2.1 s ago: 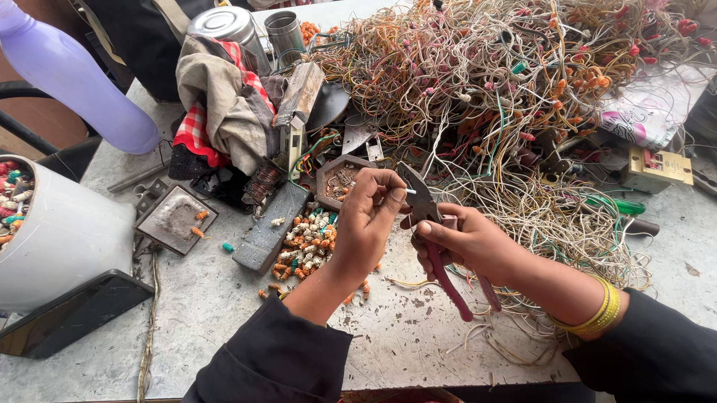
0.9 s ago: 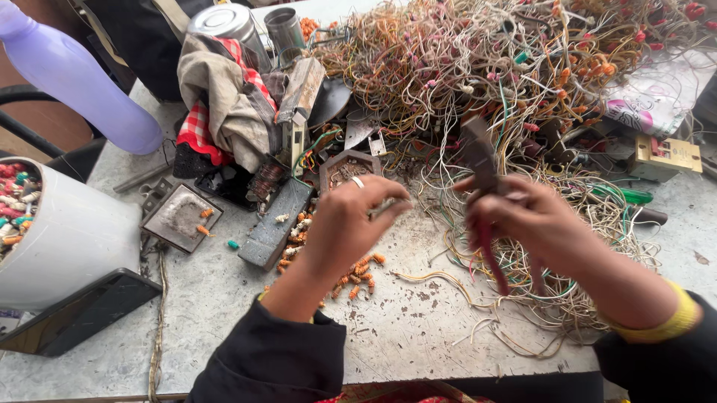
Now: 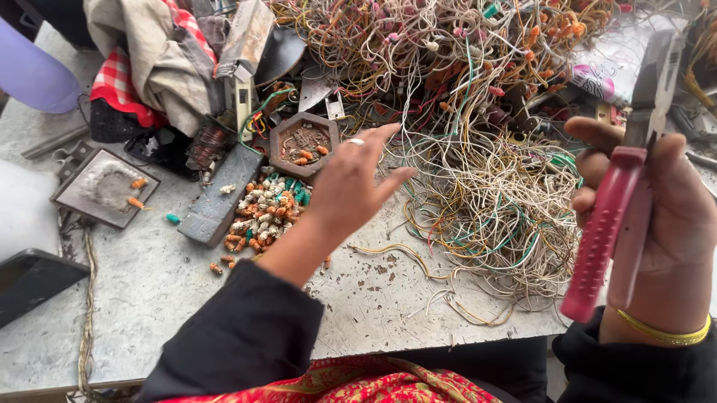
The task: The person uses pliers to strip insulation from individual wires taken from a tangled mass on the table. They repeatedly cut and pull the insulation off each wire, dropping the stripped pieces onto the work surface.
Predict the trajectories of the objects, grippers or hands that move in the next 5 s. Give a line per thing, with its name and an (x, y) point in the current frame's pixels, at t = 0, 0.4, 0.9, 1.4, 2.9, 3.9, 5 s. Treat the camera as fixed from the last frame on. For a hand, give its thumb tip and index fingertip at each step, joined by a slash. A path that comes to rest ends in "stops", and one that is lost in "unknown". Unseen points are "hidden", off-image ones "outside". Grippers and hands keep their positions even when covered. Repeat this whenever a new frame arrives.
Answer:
red-handled pliers: (630, 168) (579, 151) (610, 150) (604, 137) (568, 142) (482, 187) (456, 181)
white wire with white bulb holder: (404, 121) (431, 97) (460, 116) (376, 102) hidden (429, 109) (434, 122)
left hand: (413, 174)/(391, 124) (442, 115)/(431, 105) (460, 153)/(458, 148) (341, 112)/(340, 66) (422, 176)/(453, 175) (419, 118)/(420, 106) (423, 138)/(426, 127)
right hand: (687, 134)/(580, 139) (617, 124)/(554, 123) (654, 119)/(584, 121) (645, 113)/(590, 120) (590, 119)/(554, 118) (479, 167)/(466, 157) (448, 171)/(442, 155)

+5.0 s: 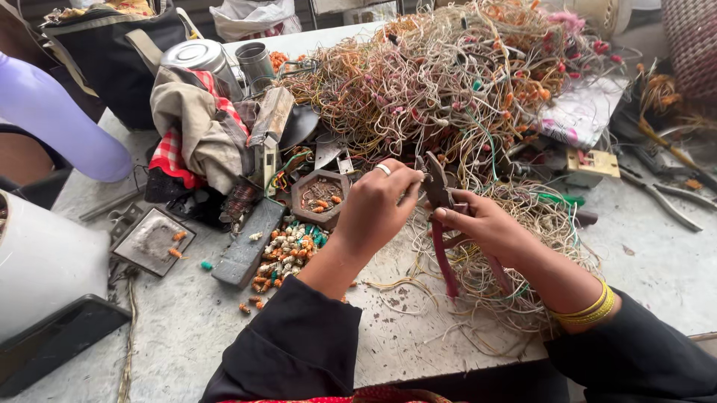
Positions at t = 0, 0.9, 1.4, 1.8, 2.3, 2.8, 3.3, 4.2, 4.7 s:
red-handled pliers: (450, 222) (451, 228) (448, 223) (439, 240) (434, 237) (447, 231) (451, 228) (443, 230) (428, 211)
white wire with white bulb holder: (423, 172) (435, 190) (405, 160) (411, 164) (422, 172) (441, 194) (439, 190) (432, 194) (408, 178)
left hand: (416, 185)/(418, 176) (431, 194)/(429, 180) (398, 165)/(397, 151) (403, 169)/(403, 156) (417, 177)/(419, 163) (435, 199)/(439, 186) (435, 192)/(433, 183) (426, 197)/(427, 185) (411, 187)/(405, 173)
right hand: (442, 213)/(437, 200) (433, 227)/(428, 202) (439, 216)/(418, 202) (425, 235)/(421, 219) (429, 233)/(421, 216) (435, 228)/(423, 209) (432, 229)/(425, 208) (421, 249)/(420, 224) (421, 241)/(427, 203)

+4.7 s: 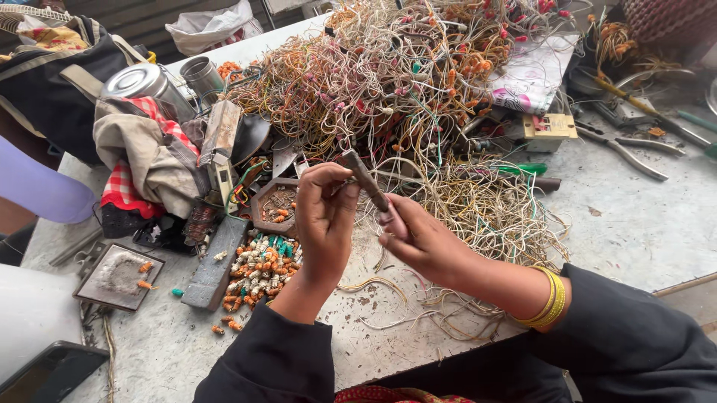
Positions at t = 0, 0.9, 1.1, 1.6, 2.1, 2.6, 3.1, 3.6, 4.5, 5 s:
red-handled pliers: (384, 208) (404, 203) (406, 204) (399, 208) (405, 207) (406, 207) (462, 177) (481, 168) (515, 173) (501, 178)
white wire with white bulb holder: (351, 180) (370, 178) (370, 178) (369, 181) (374, 187) (380, 187) (336, 188) hidden hidden hidden
left hand: (355, 189)/(347, 176) (364, 185)/(361, 170) (366, 184)/(363, 171) (369, 189)/(365, 174) (373, 192)/(368, 181) (376, 192)/(370, 182) (333, 192)/(331, 186) (259, 228)/(248, 217) (416, 234)/(414, 214) (446, 247)/(428, 199)
right hand: (380, 240)/(383, 199) (385, 229)/(389, 224) (388, 223)/(388, 229) (390, 233)/(377, 220) (390, 233)/(393, 232) (384, 236)/(390, 238) (458, 176)/(427, 174) (489, 169)/(459, 162) (539, 153)/(508, 163) (519, 139)/(490, 162)

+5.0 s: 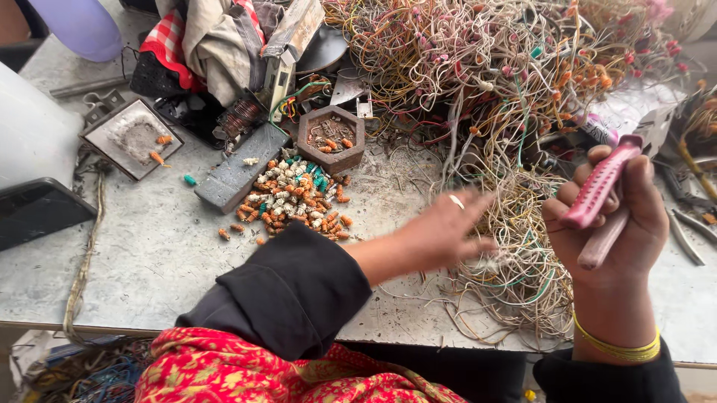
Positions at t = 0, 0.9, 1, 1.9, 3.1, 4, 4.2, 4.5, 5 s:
red-handled pliers: (611, 193) (552, 177) (527, 188) (477, 195) (476, 195) (482, 194) (482, 196) (486, 203) (447, 224)
yellow wire with orange bulb holder: hidden hidden hidden (493, 99) (504, 132) (495, 126) (495, 128) (455, 138) (425, 140)
left hand: (493, 240)/(491, 186) (482, 140)/(464, 126) (480, 134)/(468, 125) (480, 107)/(496, 75) (486, 143)/(492, 128) (484, 145)/(484, 134) (485, 147)/(486, 135) (435, 147)/(438, 136) (408, 142)/(410, 130)
right hand: (653, 159)/(608, 172) (569, 153)/(540, 158) (544, 165)/(514, 168) (469, 196)/(451, 166) (463, 210)/(460, 188) (462, 204)/(455, 189) (461, 206)/(452, 186) (475, 208)/(448, 189) (451, 228)/(428, 209)

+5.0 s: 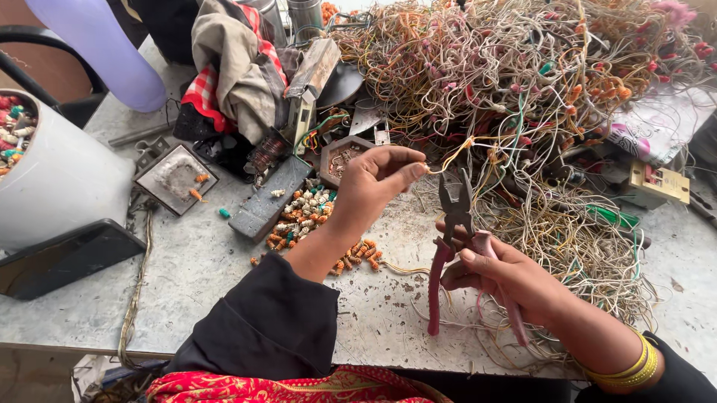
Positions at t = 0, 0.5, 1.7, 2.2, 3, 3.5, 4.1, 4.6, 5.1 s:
red-handled pliers: (465, 249) (463, 250) (483, 228) (478, 209) (494, 207) (468, 218) (443, 229) (438, 257) (439, 256)
yellow wire with orange bulb holder: (437, 169) (450, 197) hidden hidden hidden hidden hidden hidden hidden
orange bulb holder with yellow and white wires: (469, 142) (469, 142) (469, 142) (469, 142) (469, 142) hidden hidden (384, 187) (402, 209)
left hand: (421, 171)/(423, 161) (445, 202)/(448, 192) (444, 202)/(431, 172) (337, 193)/(328, 184) (400, 229)/(391, 219) (396, 201)/(391, 192) (385, 191)/(378, 173) (381, 199)/(380, 187) (392, 215)/(394, 200)
right hand: (468, 252)/(446, 234) (465, 257)/(443, 231) (460, 235)/(451, 217) (472, 214)/(450, 188) (485, 211)/(474, 185) (401, 225)/(393, 209) (420, 241)/(419, 228) (430, 268)/(435, 263) (433, 269)/(430, 260)

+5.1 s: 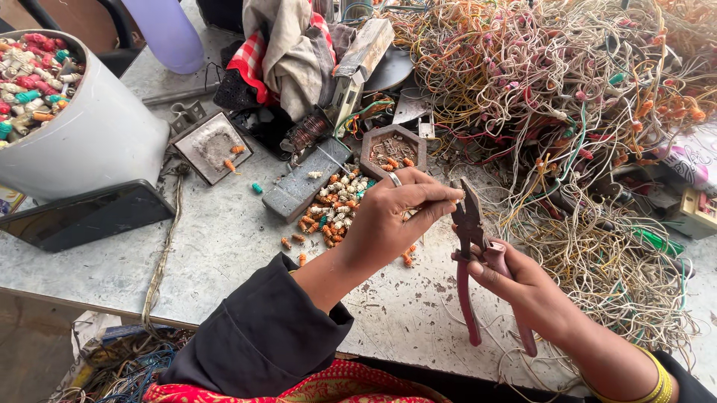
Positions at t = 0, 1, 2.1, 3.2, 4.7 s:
red-handled pliers: (482, 255) (489, 255) (468, 267) stops
orange bulb holder with yellow and white wires: (460, 201) (462, 212) (425, 172) (445, 189) (469, 210)
left hand: (451, 208)/(456, 191) (462, 228)/(461, 207) (418, 172)/(424, 161) (426, 196)/(430, 189) (454, 218)/(457, 203)
right hand: (475, 269)/(468, 258) (477, 272)/(468, 256) (474, 273)/(454, 253) (470, 276)/(448, 256) (468, 281)/(455, 253)

